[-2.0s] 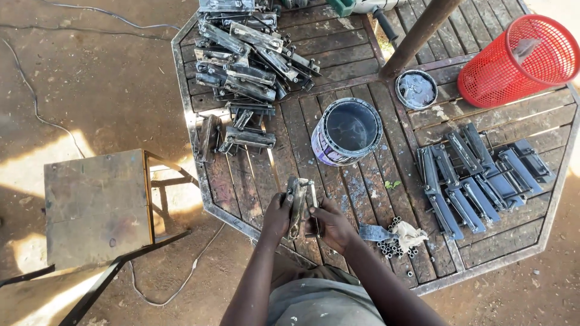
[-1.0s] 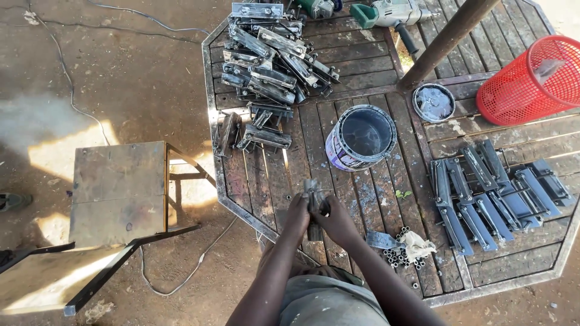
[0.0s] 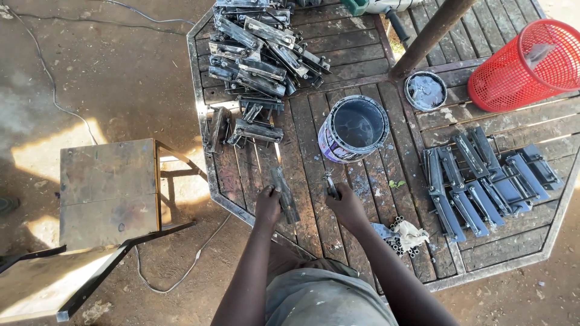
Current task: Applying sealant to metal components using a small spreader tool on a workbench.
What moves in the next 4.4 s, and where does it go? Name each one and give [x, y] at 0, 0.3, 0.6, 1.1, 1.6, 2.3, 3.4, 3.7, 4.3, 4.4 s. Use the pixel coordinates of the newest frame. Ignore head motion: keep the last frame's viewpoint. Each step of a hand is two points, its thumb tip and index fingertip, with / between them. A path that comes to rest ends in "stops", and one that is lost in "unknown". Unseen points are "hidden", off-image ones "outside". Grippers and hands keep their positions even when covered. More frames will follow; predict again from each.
metal angle bracket with holes: [285, 196] [308, 199] [328, 195] [306, 183] [315, 181] [307, 158] [290, 133] [296, 128] [312, 142] [317, 141]
gray-coated spreader brush: [382, 232] [382, 232] [382, 232] [382, 232] [385, 233] [380, 214] [358, 121] [370, 114] [399, 132] [401, 135]
crumpled white rag: [411, 235] [411, 235] [411, 235] [411, 235] [408, 239] [396, 204] [357, 112] [406, 110] [448, 139] [449, 140]
left hand: [277, 188]/[276, 187] [304, 188]/[308, 190] [327, 209]/[320, 213] [302, 195]/[297, 191] [307, 190]/[306, 198] [293, 172]/[293, 183] [284, 147]/[285, 153] [287, 136]/[290, 143] [296, 157]/[300, 159] [301, 158]/[304, 158]
right hand: [329, 201]/[330, 196] [311, 187]/[323, 177] [336, 178]/[337, 182] [385, 219]/[386, 211] [407, 248]/[415, 233] [381, 218]/[386, 216] [353, 122]/[362, 114] [390, 118]/[393, 114] [427, 130]/[421, 134] [429, 132]/[424, 137]

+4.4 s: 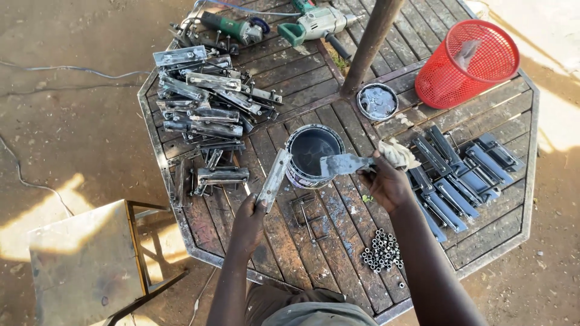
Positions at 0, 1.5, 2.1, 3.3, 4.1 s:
metal angle bracket with holes: [274, 180] [311, 167] [312, 165] [309, 170] [322, 141]
gray-coated spreader brush: [345, 164] [378, 144] [359, 169] [378, 165] [318, 159]
crumpled white rag: [397, 155] [416, 131] [388, 136] [431, 147] [360, 188]
left hand: [260, 201]/[266, 198] [278, 181]/[278, 172] [286, 177]/[290, 174] [281, 178]/[286, 186] [294, 155]/[291, 161]
right hand: [374, 153]/[371, 158] [389, 126]/[391, 131] [360, 145]/[364, 138] [406, 145]/[404, 151] [337, 184]/[356, 175]

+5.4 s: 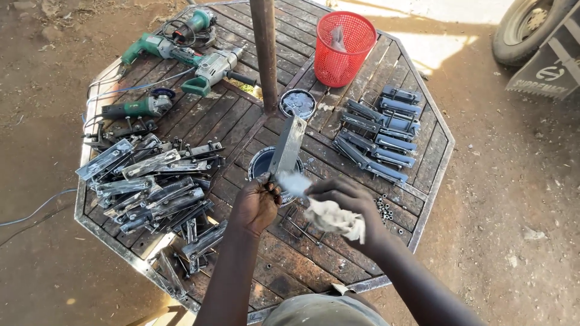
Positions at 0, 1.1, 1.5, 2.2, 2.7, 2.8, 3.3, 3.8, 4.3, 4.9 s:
metal angle bracket with holes: [287, 149] [296, 166] [291, 166] [302, 175] [289, 176] [284, 172] [231, 183] [242, 174] [276, 172] [286, 171]
gray-coated spreader brush: [295, 184] [345, 130] [325, 152] [364, 135] [346, 141] [333, 151] [270, 169] [281, 156] [302, 152] [328, 134]
crumpled white rag: [335, 218] [401, 111] [361, 187] [426, 126] [420, 141] [404, 142] [275, 150] [311, 136] [340, 120] [377, 108]
left hand: [267, 178]/[265, 185] [270, 181]/[271, 187] [266, 185]/[268, 191] [273, 192]/[278, 191] [264, 194]/[269, 190] [261, 188]/[266, 192] [223, 205]/[226, 203] [231, 196]/[229, 202] [254, 188]/[253, 197] [262, 184]/[262, 193]
right hand: [306, 222]/[310, 204] [375, 114]/[379, 112] [333, 176]/[338, 163] [394, 132]/[400, 127] [391, 140]/[391, 137] [368, 146]/[373, 138] [274, 163]/[278, 160] [297, 148]/[304, 141] [326, 140]/[327, 129] [356, 123]/[359, 115]

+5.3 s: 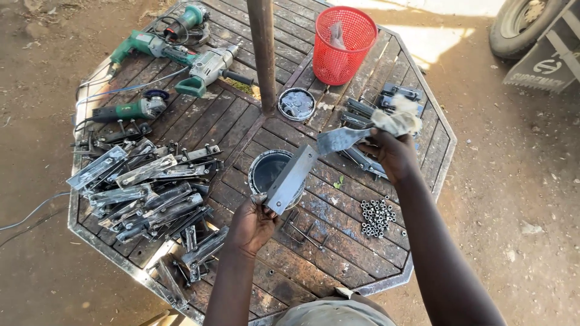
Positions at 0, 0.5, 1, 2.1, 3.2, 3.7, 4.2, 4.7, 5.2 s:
metal angle bracket with holes: [291, 179] [283, 178] [297, 186] [296, 173] [290, 167] [272, 169] [273, 180] [274, 201] [268, 202]
gray-coated spreader brush: [343, 139] [344, 141] [331, 156] [350, 126] [337, 146] [315, 219] [335, 216] [340, 194] [336, 188]
crumpled white rag: [397, 118] [401, 120] [376, 124] [410, 110] [388, 167] [378, 206] [380, 187] [279, 202] [280, 198]
left hand: [266, 195]/[265, 203] [271, 201]/[267, 198] [278, 208]/[284, 204] [272, 196]/[272, 203] [273, 195]/[272, 203] [256, 201]/[256, 208] [250, 201]/[252, 212] [287, 212]/[281, 222] [271, 203]/[266, 205]
right hand: [372, 130]/[373, 124] [374, 131]/[377, 127] [359, 142]/[359, 129] [382, 125]/[389, 112] [351, 181]/[349, 162] [341, 226]/[338, 204] [361, 210]/[356, 196] [292, 214]/[293, 208] [292, 210]/[295, 201]

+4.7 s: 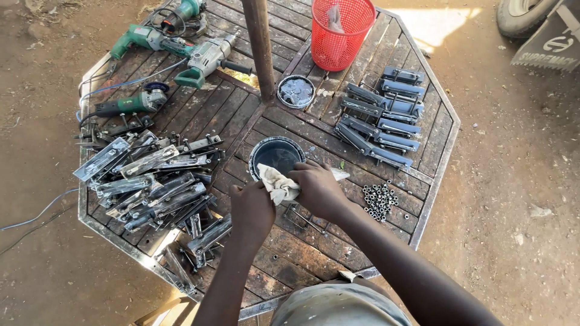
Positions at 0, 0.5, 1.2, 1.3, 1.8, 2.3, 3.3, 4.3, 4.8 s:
metal angle bracket with holes: [272, 184] [266, 184] [272, 182] [268, 177] [228, 176] [227, 178] [258, 169] [266, 154] [269, 153]
gray-coated spreader brush: [337, 174] [333, 169] [314, 175] [316, 172] [297, 156] [298, 153] [299, 148] [291, 146] [311, 139]
crumpled white rag: [277, 184] [278, 180] [266, 207] [270, 201] [320, 131] [266, 153] [340, 130] [329, 117] [350, 114]
left hand: [286, 194]/[279, 203] [269, 185]/[264, 188] [265, 196]/[272, 205] [256, 198]/[258, 209] [216, 195]/[223, 207] [209, 195]/[221, 209] [238, 184]/[250, 191] [243, 170]/[250, 179] [244, 167]/[250, 178]
right hand: [290, 196]/[291, 189] [291, 192]/[293, 183] [272, 202]/[277, 204] [281, 197]/[279, 200] [306, 153]/[311, 150] [272, 169]/[275, 161] [319, 135]/[320, 140] [312, 127]/[314, 126] [329, 123]/[332, 125]

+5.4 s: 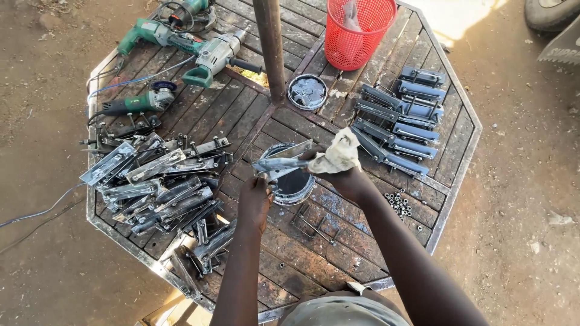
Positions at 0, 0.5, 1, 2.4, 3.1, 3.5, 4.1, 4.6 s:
metal angle bracket with holes: [285, 159] [283, 153] [275, 156] [275, 149] [284, 154] [286, 150] [283, 153] [292, 153]
gray-coated spreader brush: [280, 166] [276, 161] [278, 154] [332, 110] [321, 130] [327, 123] [299, 142] [295, 146]
crumpled white rag: [337, 154] [329, 150] [330, 134] [383, 128] [376, 125] [381, 125] [355, 142] [353, 137]
left hand: [262, 174]/[272, 181] [262, 172]/[274, 177] [261, 177]/[269, 181] [255, 175]/[261, 180] [265, 176]/[271, 180] [267, 174]/[270, 180] [266, 171]/[268, 178] [269, 163]/[276, 172]
right hand: [303, 172]/[299, 157] [295, 168]/[297, 154] [302, 158]/[306, 142] [350, 131]/[351, 119] [363, 125]/[366, 118] [361, 124]/[367, 113] [342, 131]/[350, 123] [349, 133]/[360, 128]

